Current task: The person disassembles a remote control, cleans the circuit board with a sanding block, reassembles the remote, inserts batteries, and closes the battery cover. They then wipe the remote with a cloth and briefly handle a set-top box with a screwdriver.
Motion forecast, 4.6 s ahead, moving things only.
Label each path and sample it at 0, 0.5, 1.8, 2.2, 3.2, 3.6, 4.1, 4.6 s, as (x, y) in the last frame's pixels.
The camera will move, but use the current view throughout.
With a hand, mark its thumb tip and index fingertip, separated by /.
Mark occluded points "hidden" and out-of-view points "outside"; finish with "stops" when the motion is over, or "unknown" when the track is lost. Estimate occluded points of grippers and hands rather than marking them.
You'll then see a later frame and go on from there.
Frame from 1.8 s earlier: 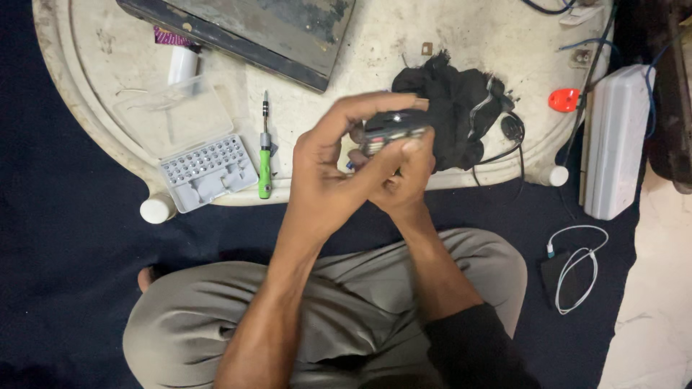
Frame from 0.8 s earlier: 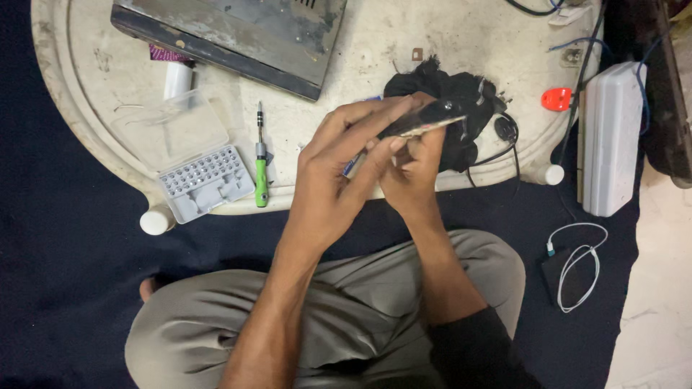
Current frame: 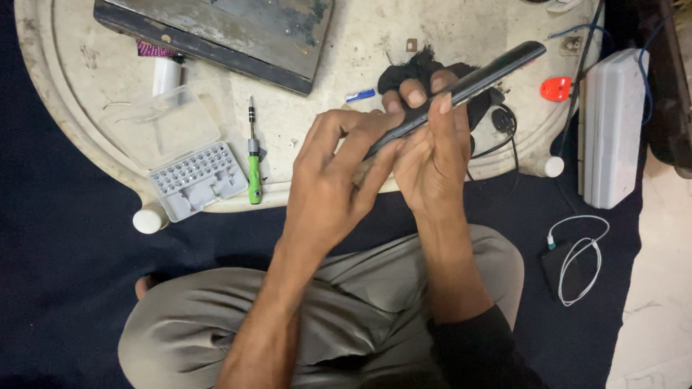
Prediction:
black remote control: (452, 97) (467, 100) (451, 91) (421, 107) (402, 113) (384, 111) (401, 81) (357, 80)
left hand: (395, 150)/(391, 114) (395, 156)/(394, 115) (383, 136)/(375, 105) (378, 139)/(372, 109) (371, 138)/(364, 113) (353, 128)/(347, 101) (360, 128)/(342, 102) (354, 127)/(330, 124)
right hand: (449, 99)/(437, 89) (483, 96)/(459, 95) (460, 98)/(442, 76) (458, 108)/(443, 96) (463, 127)/(462, 92) (468, 113)/(467, 107) (384, 97)/(374, 91) (395, 80)/(335, 78)

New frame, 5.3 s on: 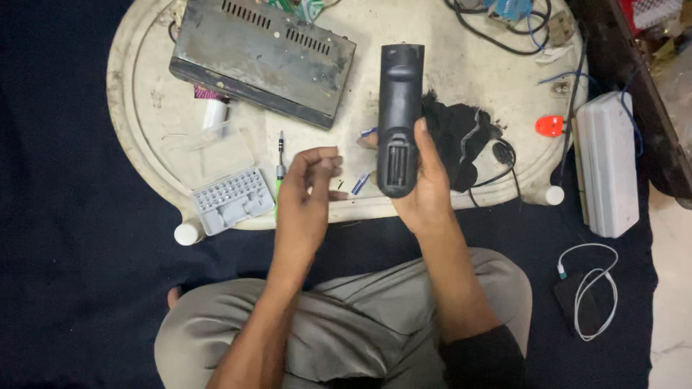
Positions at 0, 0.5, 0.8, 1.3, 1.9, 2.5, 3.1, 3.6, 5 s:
black remote control: (400, 119) (401, 132) (412, 123) (410, 112) (402, 116) (400, 114) (389, 116) (383, 122) (406, 128)
blue and white battery: (360, 184) (357, 170) (355, 162) (386, 168) (381, 162) (376, 154) (388, 165) hidden (400, 162)
left hand: (328, 161)/(335, 154) (359, 182)/(353, 172) (358, 170)/(354, 156) (378, 173)/(366, 153) (369, 164)/(373, 148) (379, 171)/(374, 137) (390, 173)/(378, 156) (388, 175)/(383, 162) (362, 159)/(361, 129)
right hand: (426, 126)/(385, 125) (426, 133)/(388, 143) (440, 131)/(398, 131) (433, 132)/(392, 124) (431, 126)/(383, 118) (427, 126)/(379, 131) (416, 130)/(373, 134) (408, 134)/(369, 135) (423, 128)/(397, 127)

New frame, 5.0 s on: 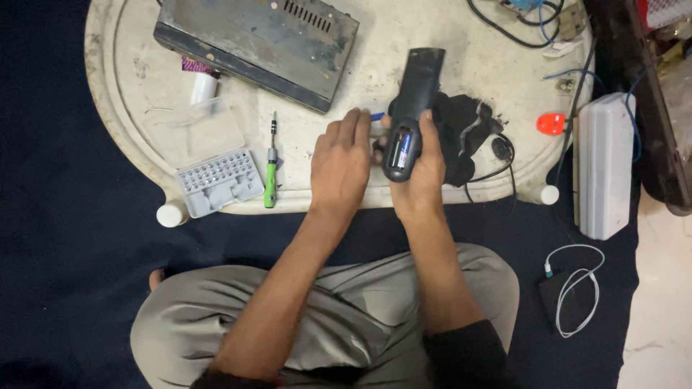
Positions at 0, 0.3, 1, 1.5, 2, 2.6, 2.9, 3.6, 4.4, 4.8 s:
black remote control: (412, 113) (416, 110) (403, 96) (415, 92) (405, 94) (401, 90) (407, 91) (397, 99) (387, 119) (384, 117)
blue and white battery: (403, 150) (403, 149) (398, 153) (404, 145) (397, 148) (395, 149) (400, 149) (390, 152) (385, 168) (382, 166)
blue and white battery: (375, 117) (374, 127) (371, 148) (391, 145) (386, 144) (386, 148) (389, 147) (382, 145) (377, 167) (374, 165)
left hand: (362, 145)/(363, 111) (367, 136)/(367, 112) (367, 154)/(363, 131) (389, 175)/(383, 157) (377, 165)/(369, 158) (378, 161)/(375, 156) (384, 168)/(374, 155) (378, 162)/(370, 159) (356, 168)/(357, 151) (346, 157)/(351, 142)
right hand: (431, 116)/(402, 112) (431, 116)/(402, 108) (427, 120)/(390, 95) (436, 115)/(407, 87) (426, 119)/(390, 96) (421, 117)/(377, 105) (429, 120)/(396, 92) (407, 126)/(390, 102) (375, 145)/(381, 114) (372, 140)/(374, 113)

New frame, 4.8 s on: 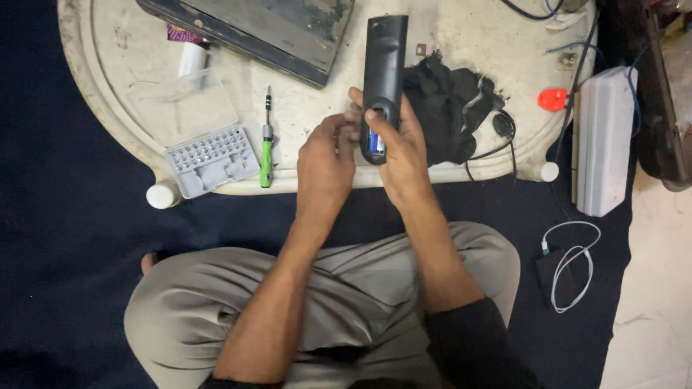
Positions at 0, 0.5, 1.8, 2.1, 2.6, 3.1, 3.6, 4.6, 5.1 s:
black remote control: (383, 89) (463, 96) (402, 86) (403, 77) (410, 69) (407, 72) (405, 72) (390, 78) (385, 79)
blue and white battery: (381, 142) (447, 137) (392, 133) (388, 132) (388, 127) (389, 121) (391, 120) (394, 118) hidden
blue and white battery: (373, 140) (440, 135) (384, 132) (380, 132) (381, 126) (381, 119) hidden hidden hidden
black battery cover: hidden (388, 123) (355, 120) (380, 115) (393, 112) (355, 103) (386, 117) stops
left hand: (343, 132)/(347, 116) (357, 118)/(358, 112) (362, 121)/(367, 104) (369, 128)/(370, 116) (387, 138)/(387, 122) (364, 113)/(357, 100) (382, 125)/(364, 113) (382, 128)/(384, 94) (384, 136)/(380, 98)
right hand: (371, 113)/(372, 85) (460, 110)/(456, 84) (424, 96)/(387, 82) (420, 93)/(393, 72) (418, 96)/(406, 61) (416, 94)/(400, 64) (410, 95)/(400, 62) (418, 91)/(376, 79) (414, 93)/(374, 85)

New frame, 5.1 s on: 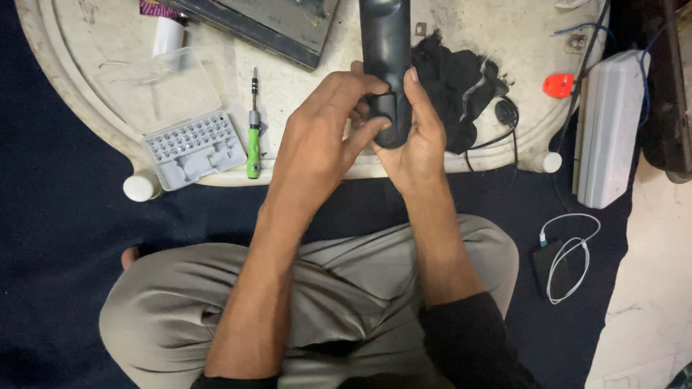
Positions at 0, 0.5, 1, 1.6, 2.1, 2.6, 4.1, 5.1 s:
black remote control: (386, 62) (381, 63) (394, 55) (381, 72) (371, 95) (358, 100) (316, 106) (314, 95)
black cloth rag: (452, 91) (452, 91) (452, 91) (452, 91) (452, 91) (418, 89) (306, 82) (363, 103)
left hand: (385, 128)/(382, 86) (381, 125)/(375, 90) (388, 126)/(381, 80) (358, 97)/(363, 83) (356, 93)/(371, 89) (349, 80)/(369, 78) (306, 107)/(330, 89) (301, 84)/(257, 41)
right hand: (418, 77)/(373, 68) (408, 76)/(369, 61) (415, 79)/(386, 55) (383, 97)/(378, 61) (408, 97)/(388, 73) (426, 102)/(446, 91) (335, 145)/(338, 94) (370, 126)/(363, 98)

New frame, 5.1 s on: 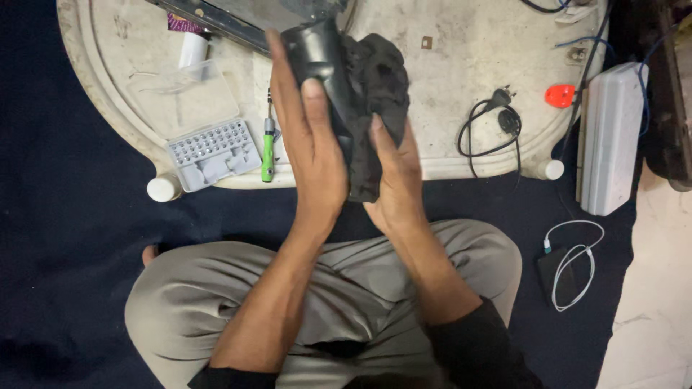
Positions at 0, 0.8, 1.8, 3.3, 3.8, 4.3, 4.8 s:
black remote control: (328, 95) (402, 145) (360, 123) (485, 99) (493, 84) (534, 60) (543, 54)
black cloth rag: (373, 106) (429, 99) (391, 126) (366, 136) (376, 135) (380, 133) (372, 112)
left hand: (316, 85)/(276, 45) (415, 139)/(404, 101) (334, 87)/(367, 93) (351, 124)/(345, 121) (358, 117)/(354, 116) (362, 123)/(359, 120) (361, 119)/(357, 106)
right hand: (379, 126)/(373, 100) (439, 99)/(425, 78) (408, 97)/(377, 86) (454, 94)/(477, 79) (452, 108)/(508, 81) (514, 110)/(547, 94) (389, 121)/(389, 81)

